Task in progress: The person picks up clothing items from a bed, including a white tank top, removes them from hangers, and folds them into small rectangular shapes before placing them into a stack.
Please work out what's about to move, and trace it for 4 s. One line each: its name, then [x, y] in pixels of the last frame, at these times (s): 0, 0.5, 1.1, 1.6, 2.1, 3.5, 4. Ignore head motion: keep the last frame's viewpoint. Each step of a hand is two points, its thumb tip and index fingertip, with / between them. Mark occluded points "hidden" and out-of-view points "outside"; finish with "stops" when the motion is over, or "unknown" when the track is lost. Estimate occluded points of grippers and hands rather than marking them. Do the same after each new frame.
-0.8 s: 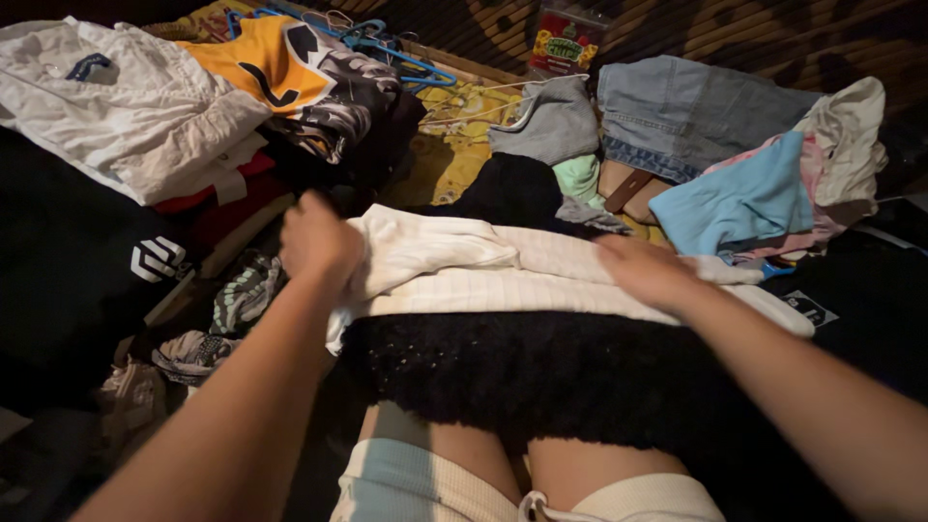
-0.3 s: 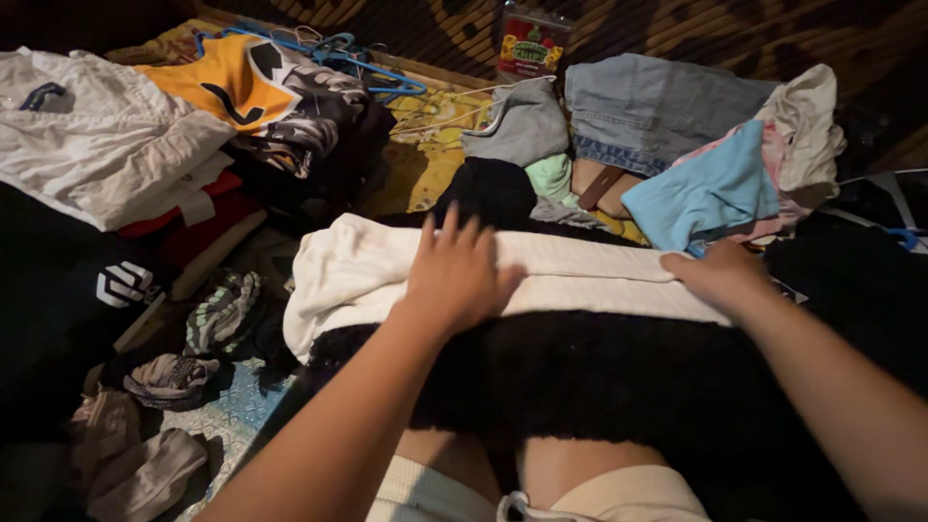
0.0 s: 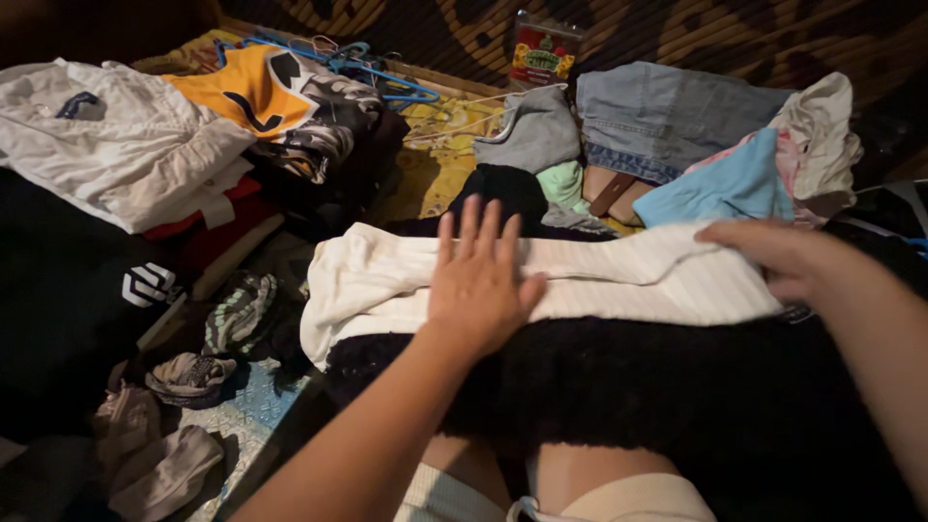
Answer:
white ribbed tank top: [551, 278] [448, 201] [387, 262] [415, 263] [386, 110] [495, 274] [489, 279]
left hand: [541, 275]/[510, 213] [421, 153]/[483, 144] [323, 233]/[320, 219] [370, 259]/[372, 258] [288, 76]/[375, 76] [441, 213]/[407, 221] [418, 247]/[387, 263]
right hand: [698, 238]/[687, 252] [549, 78]/[523, 85] [420, 268]/[422, 237] [447, 228]/[444, 237] [455, 158]/[383, 77] [529, 238]/[532, 232] [547, 237]/[543, 257]

